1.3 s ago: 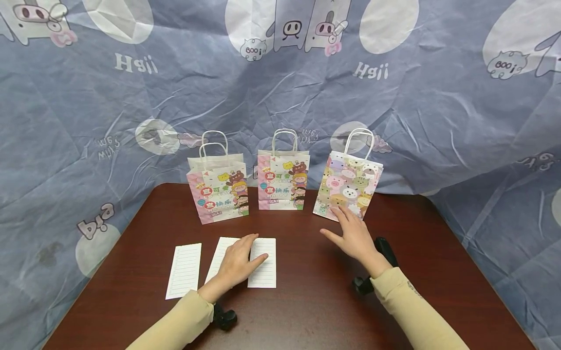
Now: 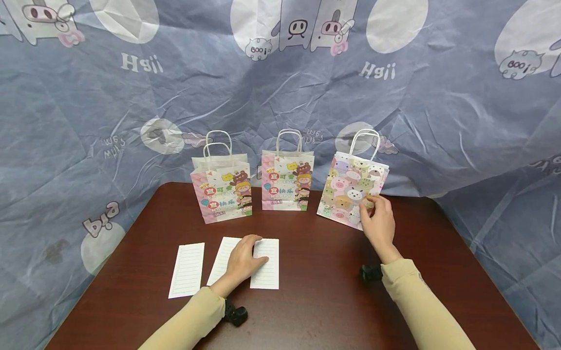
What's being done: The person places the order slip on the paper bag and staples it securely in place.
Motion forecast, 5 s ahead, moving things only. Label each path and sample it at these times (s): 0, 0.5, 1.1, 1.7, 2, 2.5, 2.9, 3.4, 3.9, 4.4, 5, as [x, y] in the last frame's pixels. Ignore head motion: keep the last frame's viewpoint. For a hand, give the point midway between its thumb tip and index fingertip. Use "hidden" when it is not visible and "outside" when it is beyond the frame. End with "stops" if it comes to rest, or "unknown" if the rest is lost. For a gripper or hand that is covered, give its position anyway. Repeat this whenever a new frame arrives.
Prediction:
animal-print paper bag: [353, 191] [353, 191] [353, 190] [352, 190] [351, 191] [350, 194] [349, 197] [347, 201] [342, 206] [332, 210] [318, 217]
left hand: [270, 248] [269, 248] [269, 250] [271, 248] [272, 248] [272, 248] [272, 250] [272, 246] [271, 241] [274, 243] [279, 238]
right hand: [372, 201] [383, 199] [384, 198] [381, 196] [380, 197] [379, 201] [379, 204] [377, 208] [373, 212] [363, 215] [349, 219]

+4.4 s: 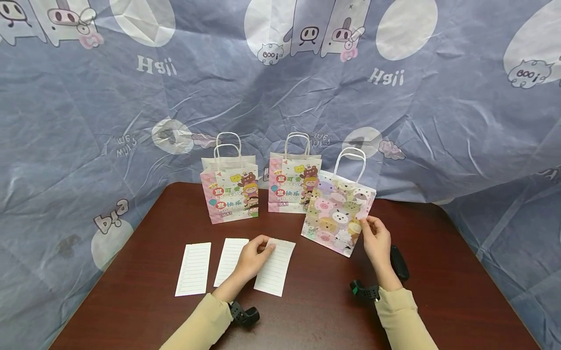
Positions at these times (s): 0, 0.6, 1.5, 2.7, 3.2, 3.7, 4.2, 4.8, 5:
animal-print paper bag: [338, 213] [324, 219] [310, 225] [299, 234] [296, 241] [295, 245] [294, 250] stops
white lined order slip: [274, 266] [280, 261] [288, 251] [290, 241] [288, 241] [289, 241] stops
left hand: [280, 244] [285, 239] [290, 235] [288, 228] [287, 225] [289, 226] [293, 230] [280, 225] [277, 220]
right hand: [370, 219] [355, 223] [341, 229] [327, 223] [327, 222] [324, 223] [320, 229] stops

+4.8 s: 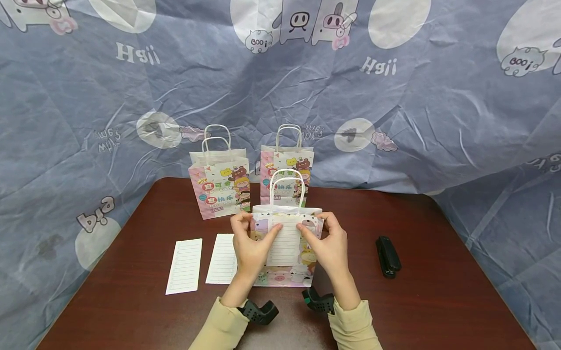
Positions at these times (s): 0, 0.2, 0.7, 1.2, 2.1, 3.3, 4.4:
right hand: [312, 225] [312, 224] [311, 226] [311, 226] [307, 224] [356, 214] [396, 227]

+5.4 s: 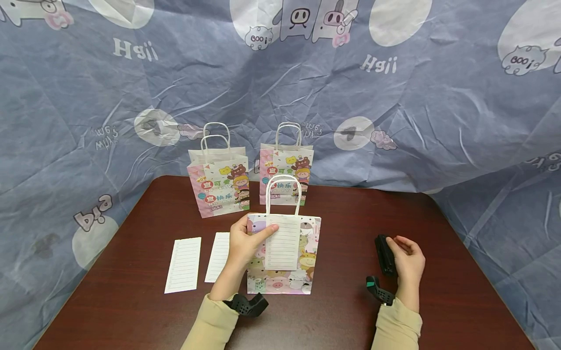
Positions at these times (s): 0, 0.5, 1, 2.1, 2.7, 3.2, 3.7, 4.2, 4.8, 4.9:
animal-print paper bag: [282, 254] [283, 254] [283, 253] [283, 254] [285, 255] [286, 255] [289, 257] [296, 261] [300, 264] [300, 263]
white lined order slip: [282, 243] [283, 243] [283, 243] [284, 243] [285, 244] [287, 244] [290, 247] [296, 250] [301, 254] [301, 254]
black stapler: [386, 255] [385, 254] [383, 252] [373, 232] [369, 224] [360, 220] [354, 218] [352, 218] [357, 218] [359, 219]
left hand: [278, 224] [279, 224] [278, 224] [279, 225] [281, 226] [282, 226] [286, 228] [292, 230] [298, 233] [299, 233]
right hand: [399, 237] [392, 239] [391, 236] [380, 222] [377, 212] [371, 208] [366, 203] [366, 205] [368, 208] [369, 209]

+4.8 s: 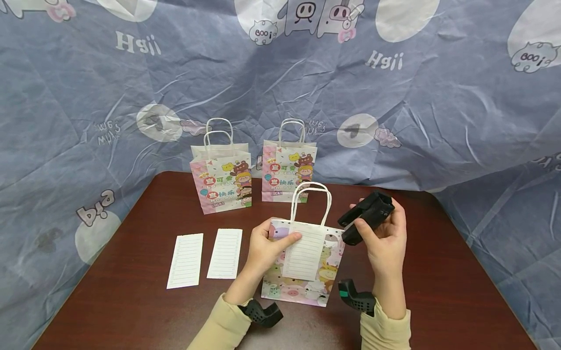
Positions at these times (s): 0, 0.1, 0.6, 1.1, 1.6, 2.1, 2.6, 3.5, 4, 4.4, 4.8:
animal-print paper bag: [303, 262] [303, 261] [306, 264] [309, 265] [310, 265] [309, 265] [308, 266] stops
white lined order slip: [304, 252] [304, 252] [308, 254] [311, 255] [312, 256] [311, 256] [312, 257] [313, 264] [311, 266] [311, 265] [308, 261]
black stapler: [365, 217] [367, 218] [362, 221] [350, 223] [341, 224] [333, 225] [328, 225] [324, 228] [321, 228] [318, 227] [314, 225]
left hand: [302, 231] [302, 231] [305, 233] [309, 235] [310, 236] [311, 237] [312, 237] [313, 240] [316, 245] [314, 243] [310, 240]
right hand: [373, 207] [374, 208] [369, 212] [356, 215] [344, 216] [337, 216] [332, 218] [325, 221] [320, 223] [327, 220] [343, 217]

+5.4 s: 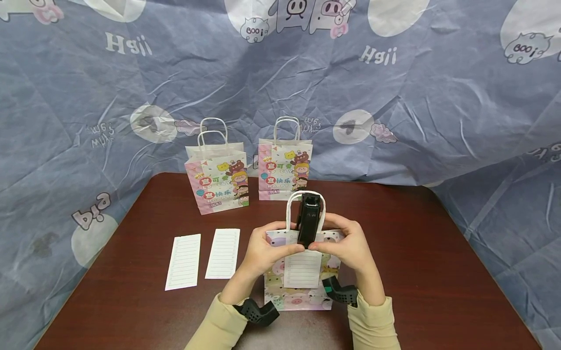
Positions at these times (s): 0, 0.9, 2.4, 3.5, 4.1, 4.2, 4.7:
animal-print paper bag: [302, 269] [298, 268] [292, 267] [293, 262] [297, 252] [297, 250] [299, 245]
white lined order slip: [303, 261] [300, 259] [294, 259] [294, 249] [297, 240] [298, 238] [299, 233]
black stapler: [309, 221] [306, 218] [302, 219] [328, 207] [344, 200] [346, 200] [354, 200]
left hand: [305, 238] [303, 236] [296, 236] [286, 237] [283, 232] [283, 230] [284, 225]
right hand: [318, 233] [313, 236] [308, 234] [327, 215] [344, 209] [347, 208] [360, 205]

